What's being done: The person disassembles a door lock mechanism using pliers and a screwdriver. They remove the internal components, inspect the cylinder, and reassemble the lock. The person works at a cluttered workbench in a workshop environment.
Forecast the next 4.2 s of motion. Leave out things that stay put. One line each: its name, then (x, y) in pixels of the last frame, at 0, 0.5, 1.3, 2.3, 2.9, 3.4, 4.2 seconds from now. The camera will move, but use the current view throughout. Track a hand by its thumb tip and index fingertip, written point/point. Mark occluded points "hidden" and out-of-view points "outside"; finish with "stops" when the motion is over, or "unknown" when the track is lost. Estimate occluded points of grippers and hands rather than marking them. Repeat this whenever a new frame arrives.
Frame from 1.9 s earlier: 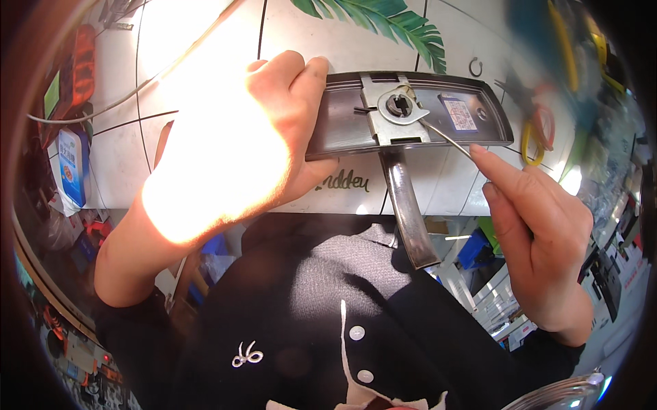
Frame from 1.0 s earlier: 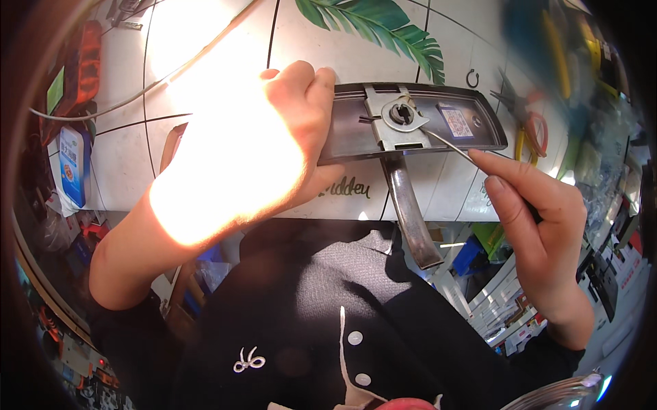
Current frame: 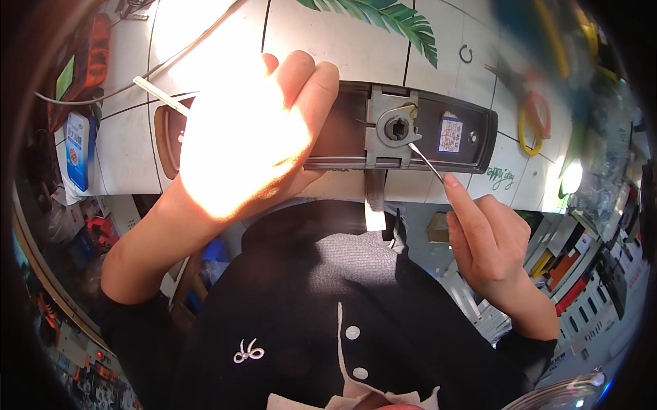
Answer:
door lock plate with lever handle: (341, 125) (339, 121) (342, 114) (341, 105) (358, 99) (367, 104) (366, 102)
thin metal pick: (432, 169) (433, 161) (422, 158) (439, 144) outside outside (333, 8)
left hand: (301, 115)/(326, 73) (298, 129)/(323, 65) (310, 127)/(334, 58) (310, 123)/(329, 55) (320, 132)/(330, 59) (329, 132)/(349, 49) (328, 105)/(353, 45)
right hand: (458, 210)/(445, 176) (460, 206)/(445, 172) (460, 195)/(440, 168) (470, 193)/(458, 154) (474, 42)/outside outside unknown

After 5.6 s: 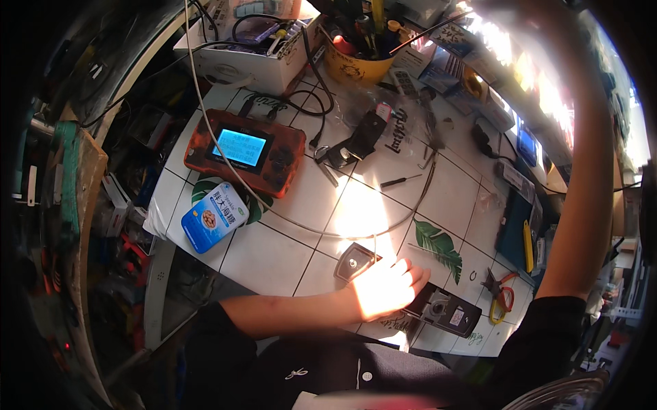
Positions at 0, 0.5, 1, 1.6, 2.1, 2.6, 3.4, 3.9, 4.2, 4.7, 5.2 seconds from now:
door lock plate with lever handle: (421, 299) (413, 280) (410, 281) (411, 284) (412, 287) (413, 284) (412, 285) (412, 287) (412, 286) (423, 289) (425, 295)
blue and black handled screwdriver: (457, 18) (567, 305) (484, 343) (479, 345) (466, 347) (462, 352) (470, 348) (464, 350) (469, 350) (448, 55) hidden
large black and yellow screwdriver: (321, 3) (321, 3) (321, 3) (321, 3) (321, 3) (321, 3) (321, 3) (321, 3) (321, 3) (321, 3) outside
left hand: (398, 299)/(425, 267) (393, 287)/(422, 254) (385, 288)/(418, 258) (384, 284)/(421, 263) (385, 288)/(415, 268) (391, 289)/(409, 269) (384, 286)/(415, 264) (384, 287)/(413, 265) (392, 293)/(402, 271) (403, 304)/(407, 273) (407, 311)/(412, 282)
right hand: outside (571, 315)/(575, 279) (493, 360)/(492, 340) (491, 366)/(485, 342) (470, 371)/(473, 346) (460, 375)/(464, 356) (473, 368)/(475, 347) (465, 375)/(468, 350) (472, 374)/(474, 353) (493, 67)/(494, 40) outside

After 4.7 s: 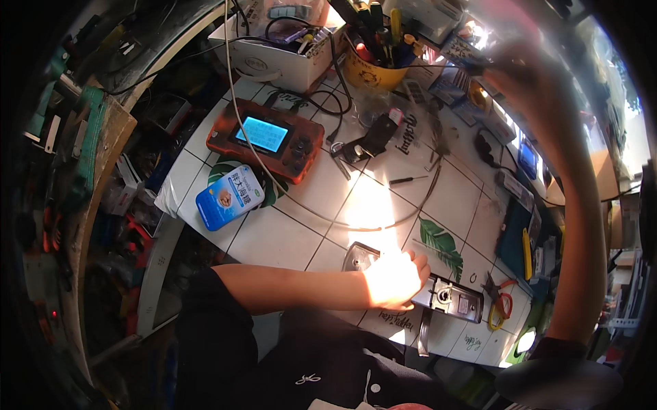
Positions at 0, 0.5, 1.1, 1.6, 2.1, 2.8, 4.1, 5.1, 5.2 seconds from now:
large black and yellow screwdriver: (349, 16) outside (561, 143) (505, 64) (362, 2) (374, 3) (356, 21) stops
long dark-handled screwdriver: hidden hidden hidden hidden hidden hidden (439, 4) (386, 26) (387, 30)
right hand: (496, 78)/(498, 55) outside (623, 154)/(612, 126) (570, 70)/(571, 47) outside outside outside outside outside

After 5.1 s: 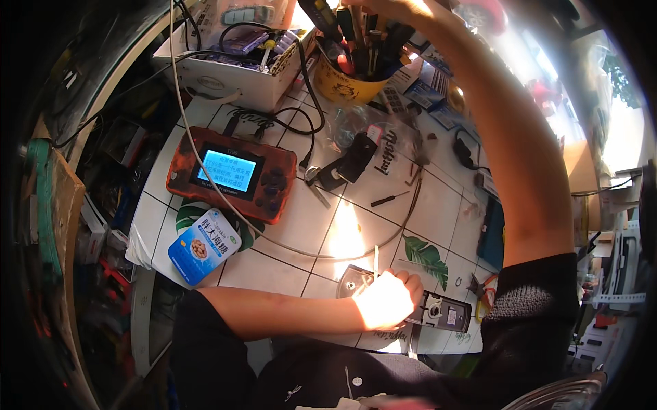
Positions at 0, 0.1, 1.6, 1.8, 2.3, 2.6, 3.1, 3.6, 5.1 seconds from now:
door lock plate with lever handle: (418, 306) (417, 307) (403, 297) (407, 298) (408, 306) stops
thin metal pick: hidden hidden (411, 256) (463, 277) (443, 317) stops
small green screwdriver: hidden hidden (432, 260) (480, 297) (471, 332) (471, 341) (462, 343) hidden hidden
left hand: (397, 320)/(408, 290) (396, 322)/(408, 290) (376, 311)/(404, 276) (382, 299)/(419, 272) (402, 324)/(425, 278) (405, 332)/(430, 282) (405, 326)/(430, 280) stops
right hand: outside outside (429, 266)/(432, 254) (468, 299)/(468, 286) (462, 336)/(456, 321) (461, 342)/(452, 324) (461, 349)/(449, 322) (451, 343)/(449, 322) (455, 337)/(449, 320)

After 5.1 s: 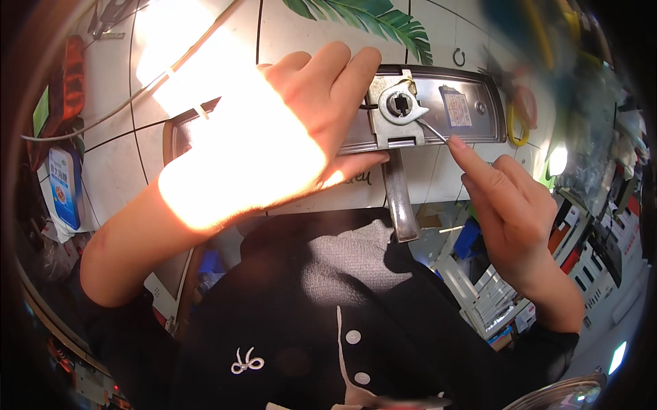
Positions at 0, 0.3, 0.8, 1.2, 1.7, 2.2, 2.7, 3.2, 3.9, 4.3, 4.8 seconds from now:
door lock plate with lever handle: (357, 118) (357, 120) (357, 125) (358, 120) (357, 121) (356, 117) (348, 123) (352, 133) (342, 128) (346, 121) (325, 116)
thin metal pick: (437, 133) (440, 133) (427, 150) (431, 134) (438, 129) (442, 135) (500, 174) (448, 158) (434, 148) (427, 149) (471, 33)
right hand: (476, 178)/(452, 137) (473, 182)/(456, 139) (480, 207)/(444, 155) (484, 194)/(448, 143) (472, 174)/(454, 134) (474, 181)/(458, 142) (465, 197)/(483, 181) (462, 176)/(467, 161) (459, 164)/(460, 150) (447, 167)/(449, 158) (494, 70)/(490, 41)

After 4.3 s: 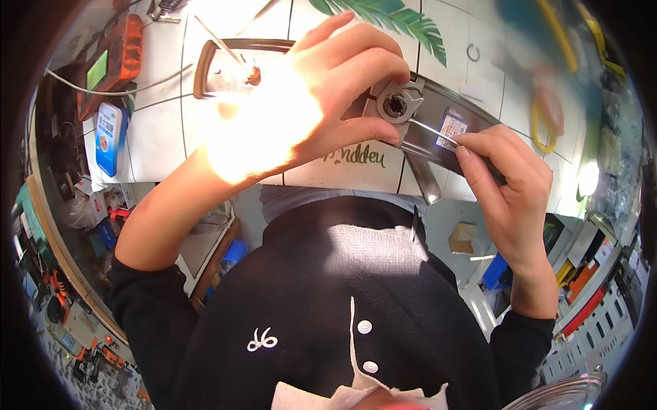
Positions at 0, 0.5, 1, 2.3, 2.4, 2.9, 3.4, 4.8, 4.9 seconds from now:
door lock plate with lever handle: (361, 100) (345, 97) (355, 91) (360, 96) (359, 96) (356, 97) (355, 105) (362, 109) (362, 109)
thin metal pick: (441, 134) (472, 21) outside hidden hidden hidden hidden hidden hidden
large black and yellow screwdriver: hidden hidden hidden (529, 195) (512, 198) (501, 189) (491, 193) (473, 191) (474, 188)
left hand: (382, 124)/(402, 72) (394, 136)/(409, 103) (422, 138)/(427, 100) (380, 149)/(389, 44) (380, 150)/(392, 43) (383, 146)/(404, 47) (381, 144)/(415, 82) (370, 140)/(407, 61) (370, 141)/(407, 61)
right hand: (461, 154)/(463, 144) (499, 54)/(491, 27) unknown

